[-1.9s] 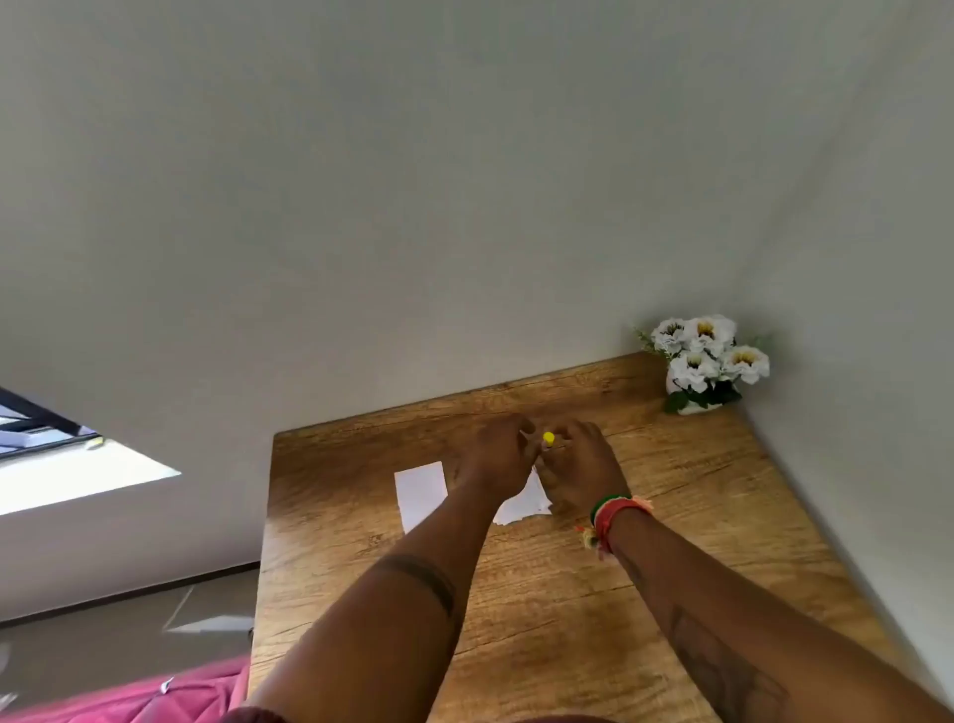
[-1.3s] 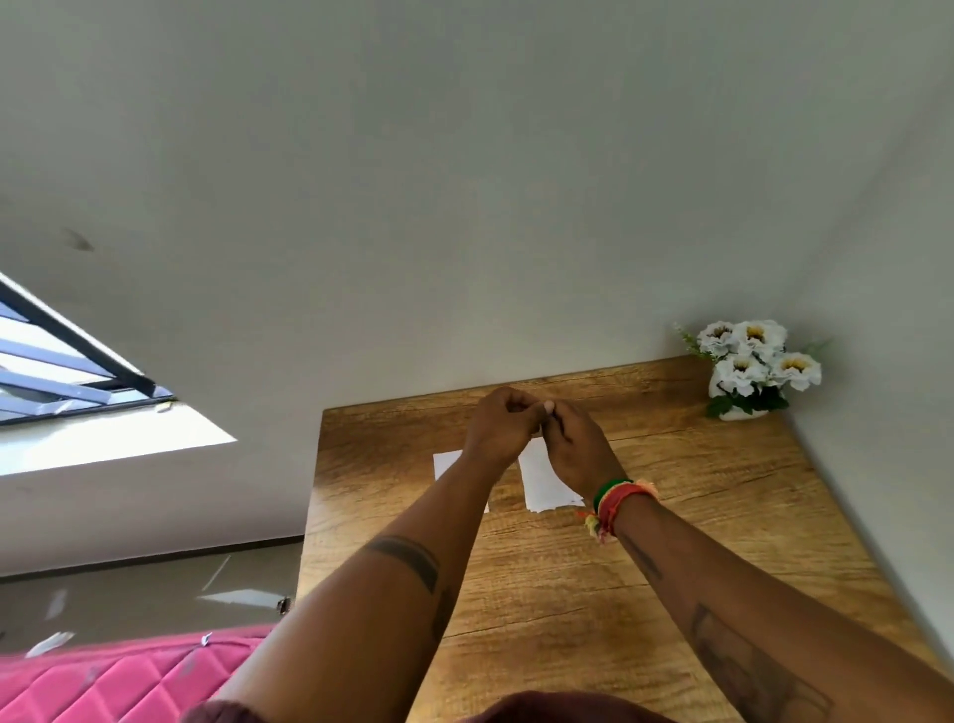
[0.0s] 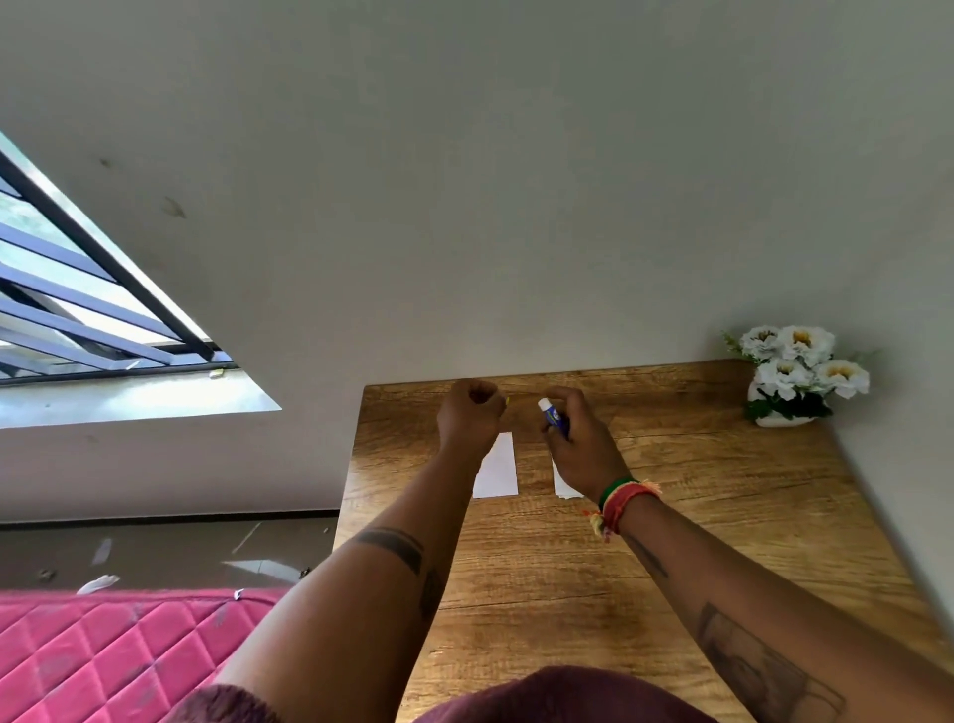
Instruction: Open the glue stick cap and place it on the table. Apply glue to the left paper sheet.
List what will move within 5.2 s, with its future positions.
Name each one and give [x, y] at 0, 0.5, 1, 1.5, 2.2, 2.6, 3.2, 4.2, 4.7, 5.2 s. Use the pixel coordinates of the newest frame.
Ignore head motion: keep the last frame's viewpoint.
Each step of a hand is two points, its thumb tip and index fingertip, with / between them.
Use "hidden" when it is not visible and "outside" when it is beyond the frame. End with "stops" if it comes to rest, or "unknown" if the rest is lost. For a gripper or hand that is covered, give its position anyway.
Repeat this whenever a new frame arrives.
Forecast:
blue glue stick: [553, 416] [514, 407] [497, 397] [517, 363] [536, 346] [538, 337] stops
yellow glue cap: [504, 401] [440, 418] [437, 424] stops
left hand: [502, 394]/[495, 390] [433, 427]/[441, 411] [444, 416]/[443, 406] [520, 365]/[513, 363] [541, 349]/[532, 346] [544, 338]/[533, 336] stops
right hand: [553, 429]/[546, 393] [513, 420]/[511, 397] [494, 412]/[495, 390] [515, 392]/[529, 374] [555, 373]/[541, 369] [558, 358]/[539, 358] [554, 343]/[528, 351] [561, 349]/[540, 360] [569, 345]/[536, 366] [566, 339]/[536, 359]

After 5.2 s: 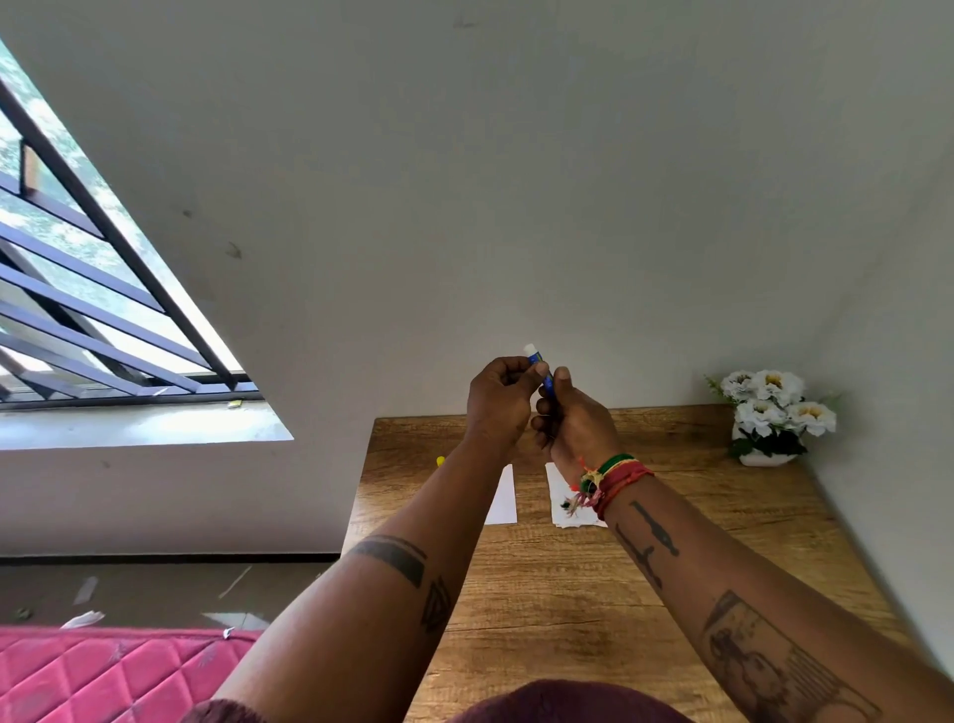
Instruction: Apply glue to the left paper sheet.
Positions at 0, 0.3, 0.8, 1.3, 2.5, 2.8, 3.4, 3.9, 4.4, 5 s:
blue glue stick: [540, 367] [535, 370] [532, 412] [524, 458] [523, 497] [539, 474] [536, 459] [530, 466] [533, 481] [534, 460]
white paper sheet: [502, 496] [502, 496] [502, 496] [498, 495] [498, 489] [504, 491] [508, 483] [512, 484] [513, 480] [516, 494]
left hand: [539, 365]/[536, 365] [538, 371]/[533, 372] [516, 434]/[514, 424] [485, 495]/[495, 476] [484, 503]/[494, 475] [490, 504]/[492, 478] [495, 501]/[506, 478] [498, 502]/[509, 482] [499, 504]/[507, 482] [511, 504]/[500, 485]
right hand: [561, 369]/[536, 387] [555, 373]/[529, 385] [545, 423]/[540, 413] [524, 460]/[521, 453] [518, 497]/[519, 495] [539, 477]/[536, 470] [538, 460]/[534, 457] [532, 465]/[529, 463] [530, 481]/[528, 476] [535, 458]/[533, 459]

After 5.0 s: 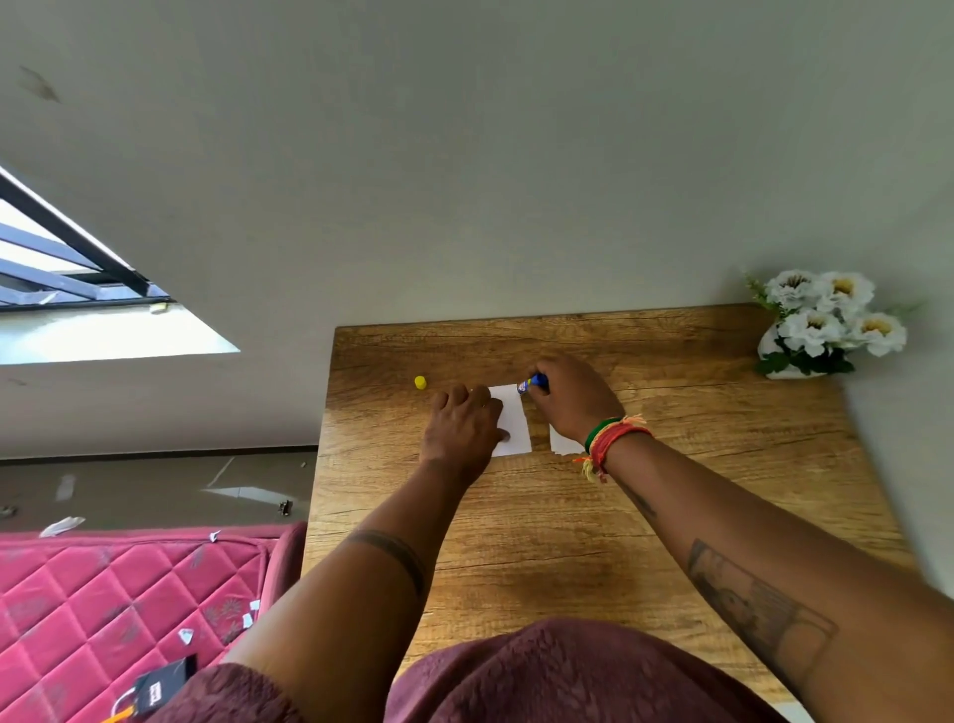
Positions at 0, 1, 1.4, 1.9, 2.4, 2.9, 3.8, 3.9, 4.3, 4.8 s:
blue glue stick: [532, 383] [530, 430] [541, 413] [511, 404] [509, 415] [536, 395] [513, 380] [505, 381] [437, 396] [428, 410]
white paper sheet: [510, 420] [508, 424] [505, 426] [502, 433] [495, 434] [508, 439] stops
left hand: [505, 431]/[491, 407] [500, 427]/[493, 409] [478, 427]/[495, 399] [466, 421]/[480, 390] [472, 423]/[481, 381] [478, 405]/[488, 395] [499, 393]/[503, 383] [503, 385]/[506, 380] [442, 400]/[434, 390] [435, 418]/[428, 409]
right hand: [534, 382]/[531, 381] [522, 431]/[520, 420] [548, 415]/[537, 411] [511, 404]/[504, 394] [512, 416]/[505, 410] [548, 400]/[535, 391] [534, 398]/[516, 383] [523, 400]/[505, 386] [529, 406]/[514, 397] [550, 405]/[536, 400]

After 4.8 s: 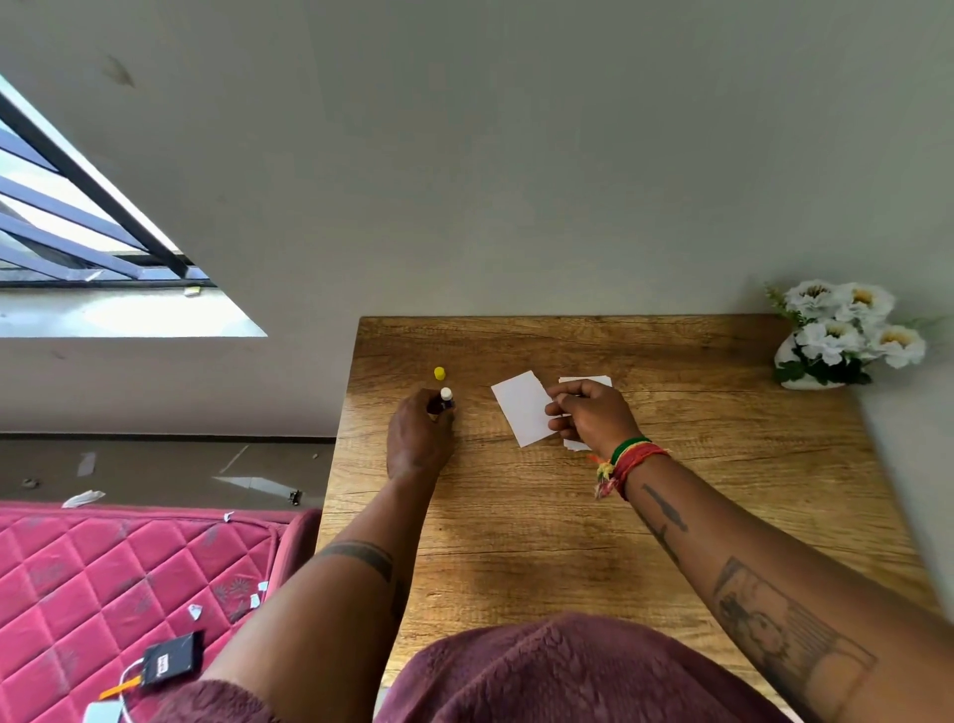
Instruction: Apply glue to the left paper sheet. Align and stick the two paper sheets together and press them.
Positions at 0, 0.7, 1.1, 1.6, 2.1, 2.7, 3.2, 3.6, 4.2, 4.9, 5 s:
white paper sheet with torn edge: [584, 388] [593, 414] [606, 407] [586, 394] [544, 386] [546, 385] [544, 384] [544, 383] [547, 389] stops
left hand: [452, 407]/[446, 399] [544, 412]/[535, 418] [569, 392]/[564, 392] [546, 387]/[543, 376] [509, 390]/[505, 380] [512, 395]/[515, 381] [528, 414]/[520, 358] [525, 416]/[515, 358] [517, 429]/[536, 368] [519, 435]/[527, 393] [517, 443]/[528, 396]
right hand: [565, 401]/[552, 395] [618, 408]/[602, 398] [622, 406]/[613, 414] [606, 395]/[605, 382] [566, 392]/[566, 378] [567, 396]/[561, 363] [543, 418]/[549, 364] [547, 413]/[549, 359] [544, 418]/[547, 361] [542, 412]/[548, 357] [543, 410]/[554, 357]

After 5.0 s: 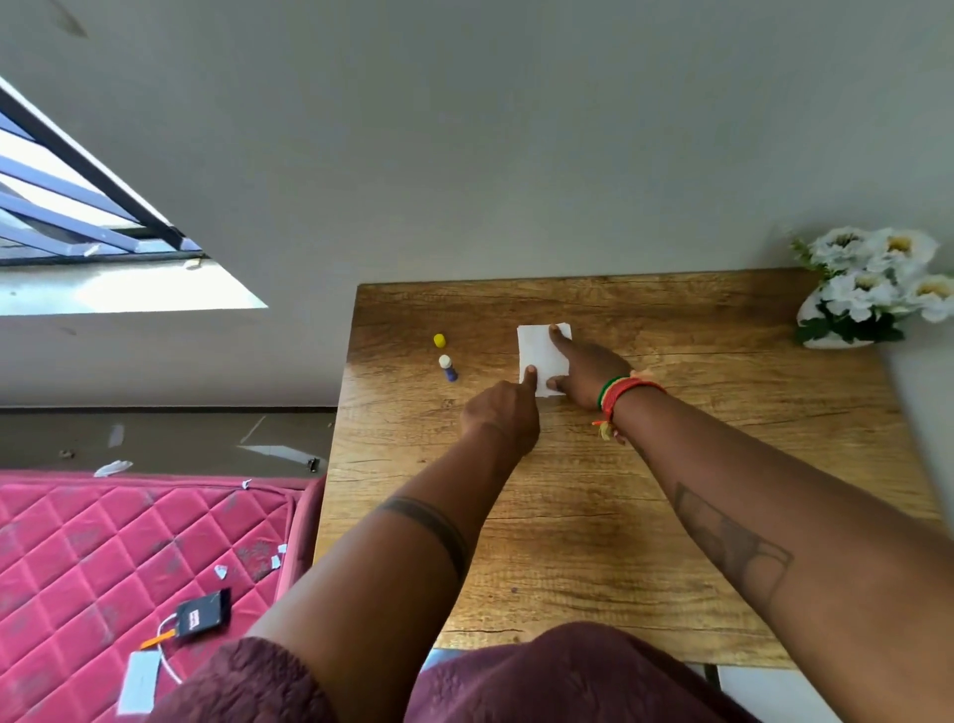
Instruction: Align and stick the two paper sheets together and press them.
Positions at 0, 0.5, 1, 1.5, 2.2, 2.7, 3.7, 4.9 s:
left hand: [519, 410]/[531, 362] [520, 408]/[530, 359] [518, 399]/[530, 362] [518, 399]/[532, 363] [531, 380]/[538, 335] [530, 395]/[529, 322] [544, 402]/[554, 341] [527, 388]/[520, 338]
right hand: [547, 376]/[559, 320] [548, 378]/[581, 310] [560, 354]/[589, 314] [556, 364]/[553, 322] [557, 379]/[551, 318] [563, 380]/[553, 320] [562, 374]/[551, 320] [570, 381]/[555, 318]

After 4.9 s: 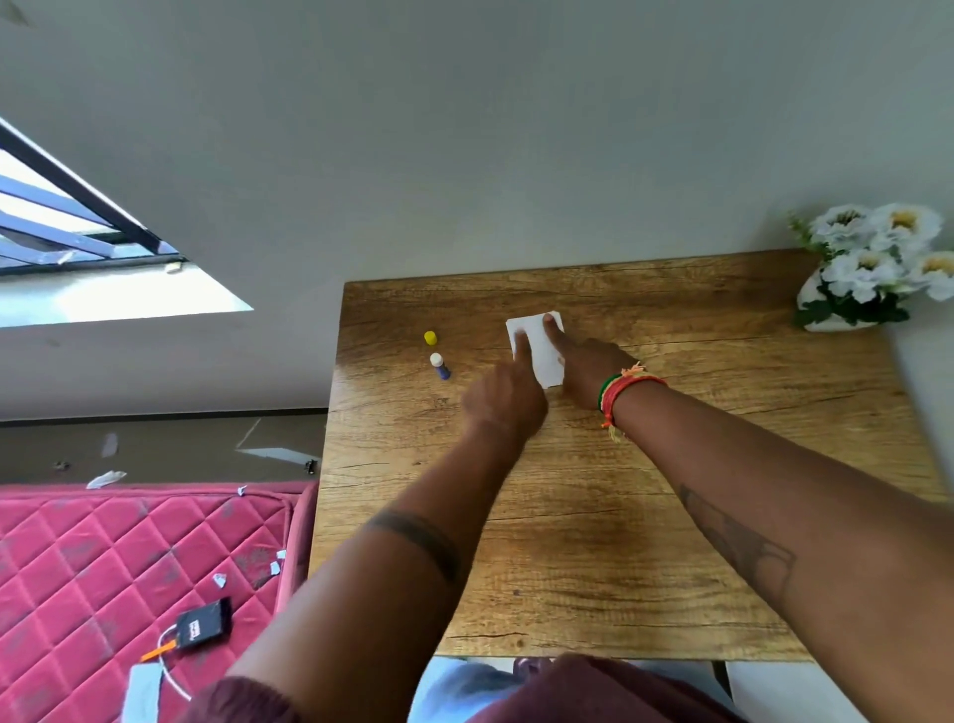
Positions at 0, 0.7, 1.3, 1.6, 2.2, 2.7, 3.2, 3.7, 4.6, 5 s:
white paper sheet with torn edge: [538, 350] [536, 351] [537, 350] [541, 351] [541, 347] [542, 346] [530, 343] [547, 344] [555, 348] [561, 351]
left hand: [522, 384]/[514, 332] [513, 412]/[514, 369] [512, 406]/[516, 359] [512, 404]/[517, 359] [543, 367]/[543, 321] [545, 367]/[538, 320] [530, 381]/[513, 321] [539, 364]/[506, 314] [540, 372]/[541, 312] [536, 390]/[532, 339]
right hand: [567, 374]/[549, 310] [566, 374]/[546, 310] [542, 370]/[553, 307] [568, 368]/[563, 301] [570, 373]/[550, 315] [580, 392]/[563, 363] [530, 370]/[518, 323] [558, 366]/[564, 317] [566, 359]/[589, 320] [583, 366]/[575, 329]

